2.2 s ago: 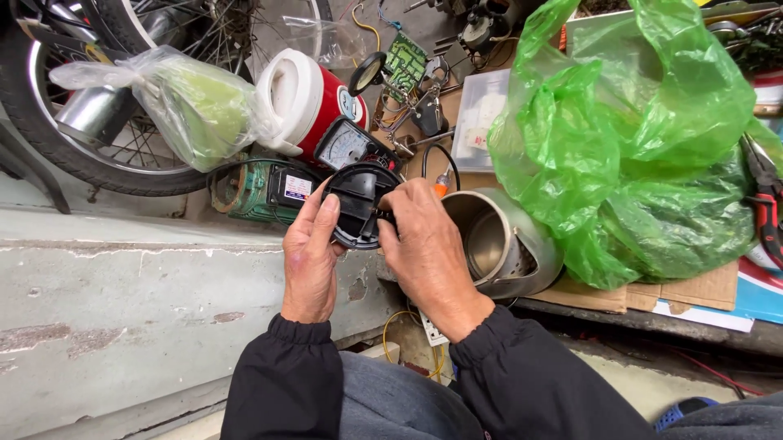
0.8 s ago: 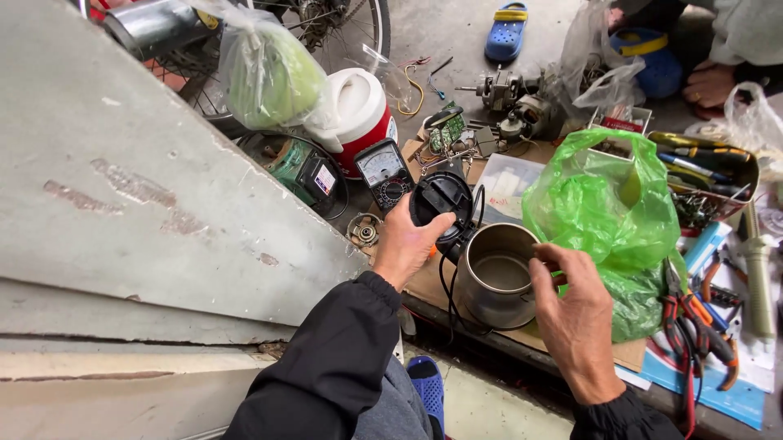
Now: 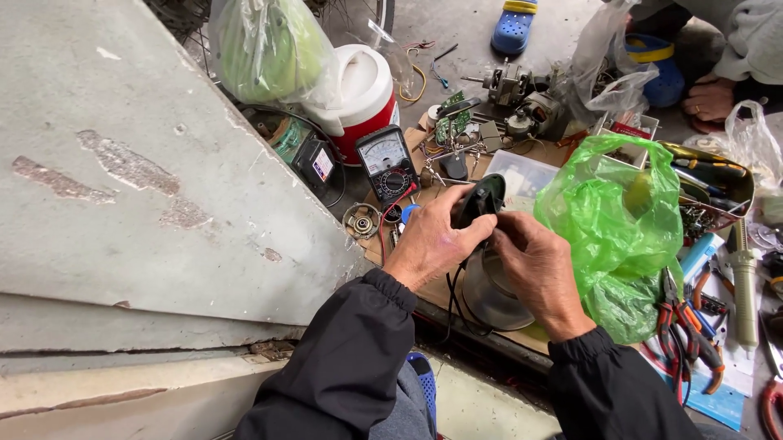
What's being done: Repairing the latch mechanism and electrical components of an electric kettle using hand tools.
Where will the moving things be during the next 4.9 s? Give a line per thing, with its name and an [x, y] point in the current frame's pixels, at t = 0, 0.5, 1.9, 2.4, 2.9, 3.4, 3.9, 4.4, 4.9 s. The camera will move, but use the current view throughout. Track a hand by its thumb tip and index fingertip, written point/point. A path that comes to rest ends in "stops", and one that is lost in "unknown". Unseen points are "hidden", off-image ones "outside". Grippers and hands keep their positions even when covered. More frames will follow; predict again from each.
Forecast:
steel electric kettle with black hinged lid: [489, 275] [493, 270] [499, 270] [499, 271] [495, 268] [508, 275] [526, 277] [526, 279] [551, 281]
left hand: [494, 220]/[482, 193] [489, 195]/[481, 197] [483, 200]/[477, 200] [483, 202]/[476, 200] [487, 200]/[480, 198] [491, 196]/[482, 190] [476, 198]/[474, 191] [449, 182]/[476, 195] [542, 271]/[542, 232]
right hand: [490, 235]/[488, 218] [485, 226]/[487, 215] [482, 224]/[483, 216] [483, 230]/[488, 217] [482, 237]/[497, 223] [499, 240]/[516, 208] [564, 271]/[566, 255] [584, 269]/[564, 255] [641, 277]/[587, 263]

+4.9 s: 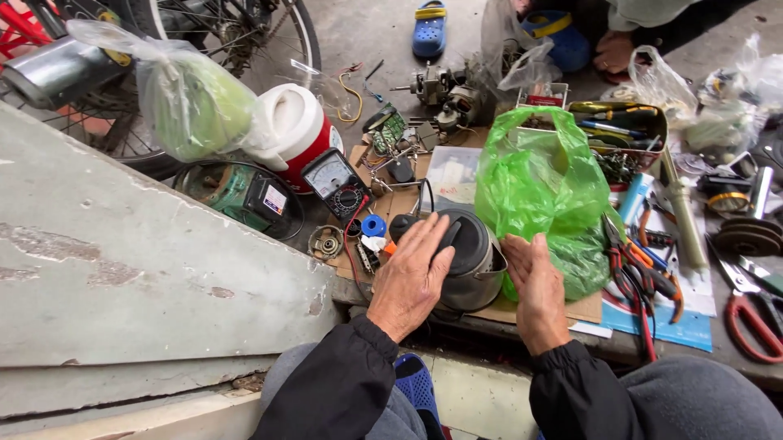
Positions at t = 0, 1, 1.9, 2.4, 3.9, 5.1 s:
left hand: [449, 249]/[447, 216] [457, 286]/[450, 202] [450, 239]/[436, 206] [448, 234]/[439, 205] [385, 206]/[394, 207] [465, 278]/[454, 203]
right hand: [544, 233]/[509, 233] [470, 238]/[494, 231] [496, 257]/[498, 243] [498, 255]/[497, 241] [502, 256]/[501, 241] [475, 240]/[499, 237]

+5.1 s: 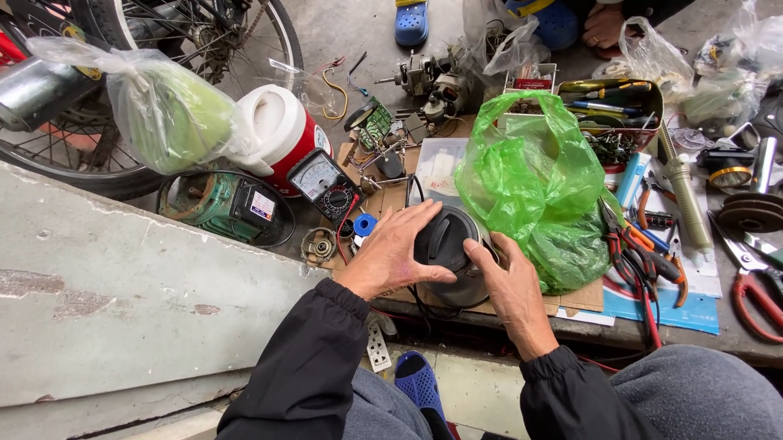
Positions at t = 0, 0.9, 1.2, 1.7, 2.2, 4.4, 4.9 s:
left hand: [454, 280]/[440, 202] [446, 236]/[430, 202] [441, 235]/[430, 205] [441, 235]/[431, 206] [401, 214]/[412, 196] [311, 225]/[317, 213] [321, 220]/[334, 235]
right hand: [462, 240]/[489, 234] [491, 246]/[490, 237] [490, 249]/[490, 237] [487, 250]/[488, 237] [488, 250]/[489, 237] [692, 294]/[719, 271] [685, 292]/[705, 283]

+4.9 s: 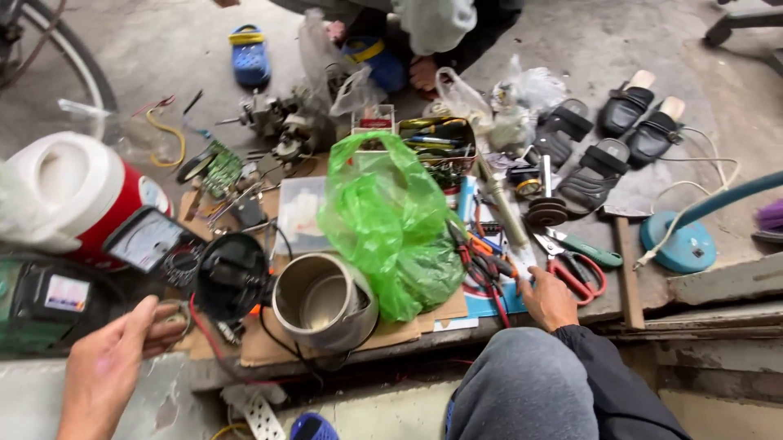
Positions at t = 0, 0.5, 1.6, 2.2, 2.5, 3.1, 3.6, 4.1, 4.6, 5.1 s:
green plastic bag: [389, 222] [389, 222] [462, 285] [446, 277] [446, 284] [458, 286] stops
round steel lid cover: hidden hidden [413, 236] [413, 236] [413, 236] [434, 213] [336, 338] [267, 367] [279, 351] [288, 346]
left hand: [150, 306]/[175, 317] [152, 287]/[173, 308] [151, 270]/[172, 270] [116, 269]/[139, 256] [98, 269]/[129, 254] [74, 297]/[100, 266] [217, 436]/[242, 376] [217, 439]/[237, 396] [251, 404]/[248, 378] [257, 402]/[262, 371]
right hand: [522, 284]/[532, 272] [509, 243]/[521, 220] [471, 289]/[466, 271] [421, 251]/[432, 220] [431, 239]/[443, 222] [446, 220]/[452, 217] [379, 333]/[364, 299] [339, 336]/[304, 320] [291, 426]/[298, 315] [291, 403]/[298, 297]

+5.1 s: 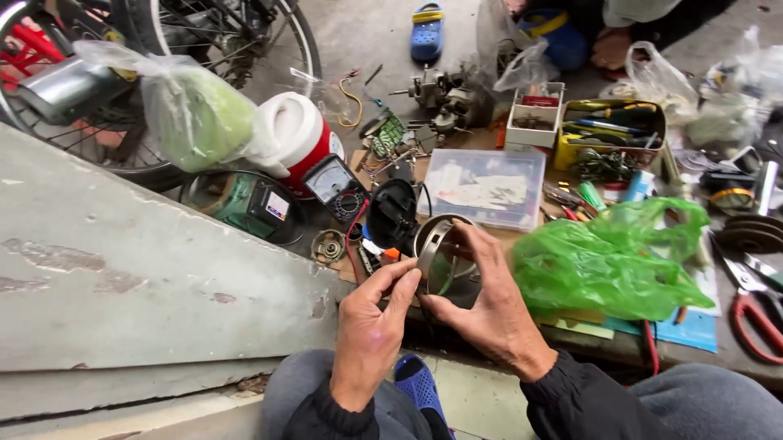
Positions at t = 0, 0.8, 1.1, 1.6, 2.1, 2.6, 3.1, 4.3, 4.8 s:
steel electric kettle with black hinged lid: [450, 263] [450, 263] [450, 263] [450, 263] [418, 261] [412, 266] [419, 266] [423, 267] [426, 274]
round steel lid cover: [440, 257] [408, 220] [409, 216] [410, 216] [417, 219] [439, 220] [437, 222] [445, 217] [433, 224]
left hand: [415, 281]/[421, 264] [372, 225]/[382, 206] [374, 225]/[382, 205] [380, 226]/[387, 204] [392, 230]/[404, 213] [396, 236]/[396, 206] [392, 253]/[395, 216] [393, 257]/[385, 231] [397, 259]/[388, 230]
right hand: [431, 301]/[457, 221] [406, 261]/[416, 183] [401, 257]/[419, 178] [406, 258]/[416, 180] [419, 264]/[429, 183] [434, 268]/[454, 188] [432, 269]/[452, 189] [446, 258]/[456, 177] [434, 264]/[443, 185]

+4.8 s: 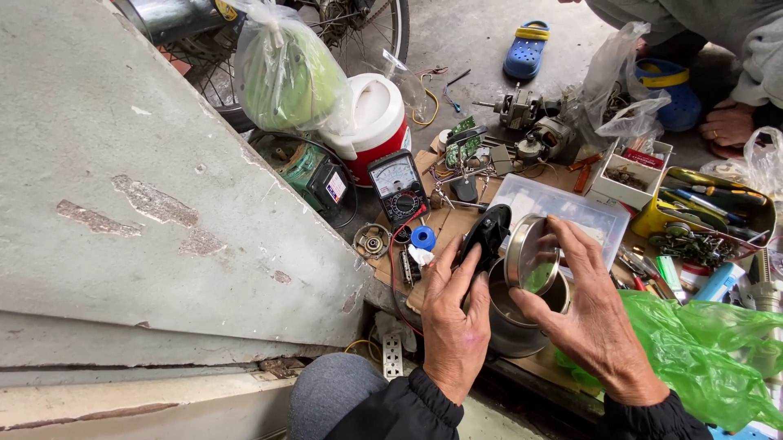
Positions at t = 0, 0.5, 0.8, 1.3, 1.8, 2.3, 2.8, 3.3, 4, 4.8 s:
steel electric kettle with black hinged lid: [516, 308] [517, 299] [517, 302] [514, 303] [519, 303] [510, 310] [505, 313] [505, 313] [504, 312] [519, 328]
round steel lid cover: [532, 255] [549, 249] [547, 257] [543, 257] [539, 256] [526, 254] [523, 258] [524, 260] [507, 256] [506, 250]
left hand: [483, 282]/[480, 248] [482, 280]/[478, 254] [487, 282]/[457, 255] [493, 278]/[472, 245] [490, 274]/[478, 244] [483, 281]/[476, 247] [483, 284]/[476, 248] [484, 285]/[477, 247] [477, 286]/[479, 247] [490, 267]/[486, 229]
right hand: [520, 297]/[552, 217] [532, 285]/[571, 212] [533, 289]/[569, 224] [531, 294]/[563, 225] [521, 296]/[563, 221] [512, 297]/[545, 218] [510, 303]/[536, 223] [511, 307]/[538, 225] [497, 299]/[525, 214] [488, 288]/[520, 207]

